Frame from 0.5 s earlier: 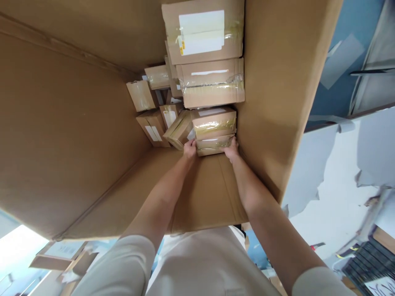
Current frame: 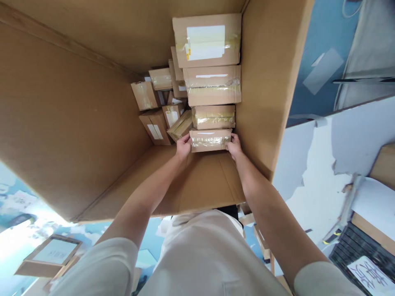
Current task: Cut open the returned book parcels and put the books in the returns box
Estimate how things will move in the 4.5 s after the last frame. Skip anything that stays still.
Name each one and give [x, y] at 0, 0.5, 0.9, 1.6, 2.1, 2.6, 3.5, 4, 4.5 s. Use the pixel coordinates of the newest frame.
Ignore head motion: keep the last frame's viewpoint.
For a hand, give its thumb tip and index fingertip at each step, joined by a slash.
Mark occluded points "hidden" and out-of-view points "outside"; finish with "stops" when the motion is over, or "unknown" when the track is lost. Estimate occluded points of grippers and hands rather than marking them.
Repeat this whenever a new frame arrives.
taped cardboard parcel: [210, 141] [205, 174] [381, 153] [364, 154] [352, 155] stops
yellow-taped cardboard parcel: [214, 117] [214, 117] [214, 117] [214, 117] [211, 122] [208, 122] hidden [347, 192] [333, 179]
left hand: [195, 138]/[193, 132] [134, 218]/[123, 175] outside/[371, 158] [336, 179]/[321, 149] [205, 131]/[192, 122] [192, 120]/[190, 119] unknown
right hand: [225, 142]/[228, 133] [300, 208]/[333, 160] outside outside [221, 130]/[224, 120] [218, 128]/[223, 123] unknown

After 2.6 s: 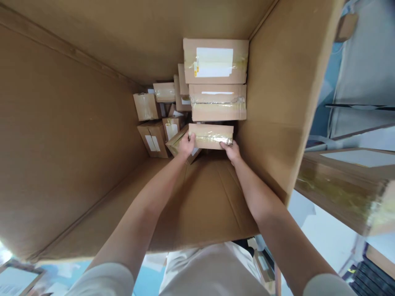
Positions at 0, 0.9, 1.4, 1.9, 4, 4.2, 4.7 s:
yellow-taped cardboard parcel: [210, 136] hidden [369, 227] [349, 209] [328, 192] stops
taped parcel with white labels: [218, 102] [218, 102] [218, 102] [218, 102] hidden outside outside

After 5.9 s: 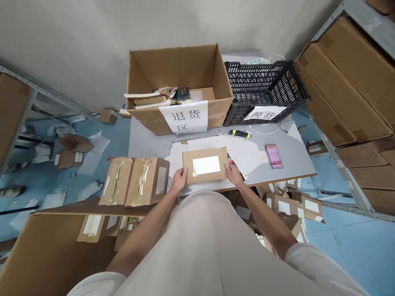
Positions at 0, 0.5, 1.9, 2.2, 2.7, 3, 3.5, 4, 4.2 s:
left hand: [186, 168]/[188, 170] [184, 175]/[184, 169] [189, 184]/[187, 175] [192, 183]/[191, 179] [188, 165]/[187, 174] [183, 173]/[185, 171] [194, 183]/[191, 178] [190, 165]/[187, 176] [190, 166]/[187, 176]
right hand: [226, 164]/[224, 167] [230, 169]/[227, 163] [229, 178]/[228, 164] [224, 177]/[223, 167] [223, 160]/[224, 167] [230, 165]/[227, 161] [224, 177]/[222, 169] [228, 160]/[230, 168] [231, 160]/[228, 165]

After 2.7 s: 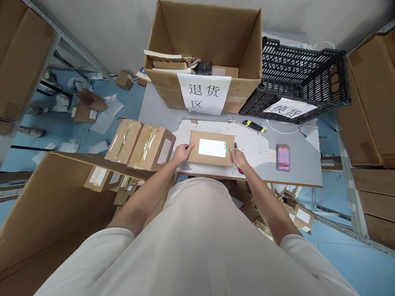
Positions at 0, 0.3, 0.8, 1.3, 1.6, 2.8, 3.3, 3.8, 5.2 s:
red and black utility knife: [238, 158] [238, 158] [238, 158] [238, 158] [238, 158] [243, 150] [207, 140] [189, 145] [240, 152]
left hand: [193, 145]/[191, 153] [187, 152]/[189, 150] [195, 163]/[193, 158] [196, 145]/[190, 154] [196, 145]/[190, 154] [198, 152]/[190, 143] [204, 162]/[206, 154] stops
right hand: [230, 148]/[229, 156] [235, 156]/[233, 151] [226, 166]/[226, 157] [235, 149]/[234, 158] [238, 149]/[233, 155] [236, 163]/[240, 154] [221, 149]/[211, 140] [212, 152]/[200, 146] [257, 158]/[239, 151]

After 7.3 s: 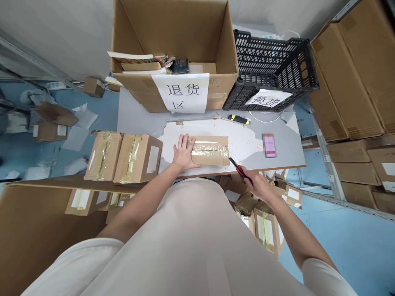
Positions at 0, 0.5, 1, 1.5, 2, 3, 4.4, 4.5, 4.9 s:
taped parcel with white labels: [207, 150] [209, 144] [201, 144] [199, 143] [201, 141] [201, 141] [201, 150] [200, 153] [198, 150]
red and black utility knife: [240, 171] [229, 153] [219, 137] [224, 163] [231, 143] [232, 149] [230, 144] [227, 142] [230, 152]
left hand: [201, 166]/[195, 139] [206, 162]/[193, 136] [187, 161]/[187, 151] [188, 133]/[186, 122] [178, 142]/[177, 140] [199, 158]/[189, 132] [182, 155]/[180, 154] [181, 151]/[180, 155] [179, 160]/[176, 153]

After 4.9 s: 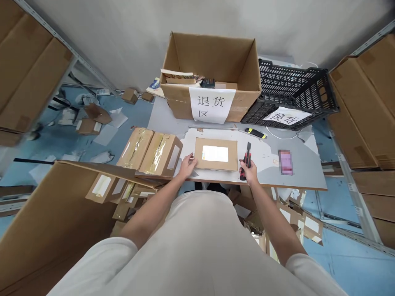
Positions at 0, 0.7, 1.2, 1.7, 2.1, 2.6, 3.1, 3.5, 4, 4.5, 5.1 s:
taped parcel with white labels: [216, 155] [217, 152] [217, 152] [216, 151] [216, 152] [219, 153] [221, 155] [221, 155] [220, 155] [216, 143] [214, 152]
red and black utility knife: [246, 160] [242, 147] [212, 150] [210, 150] [247, 155] [270, 164] [250, 170] [251, 171] [251, 179] [253, 165] [235, 158]
left hand: [198, 161]/[194, 155] [201, 157]/[197, 154] [206, 164]/[209, 160] [205, 163]/[209, 160] [205, 163]/[209, 160] [206, 165]/[211, 160] [211, 168]/[214, 142] [211, 168]/[213, 142] [211, 168]/[213, 142] [215, 158]/[203, 137] [202, 155]/[200, 143]
right hand: [239, 162]/[241, 161] [237, 153]/[242, 154] [215, 153]/[214, 150] [213, 152]/[213, 151] [251, 158]/[249, 157] [270, 169]/[268, 162] [249, 171]/[251, 161] [251, 175]/[250, 164] [253, 184]/[251, 173] [250, 167]/[256, 160] [232, 159]/[233, 160]

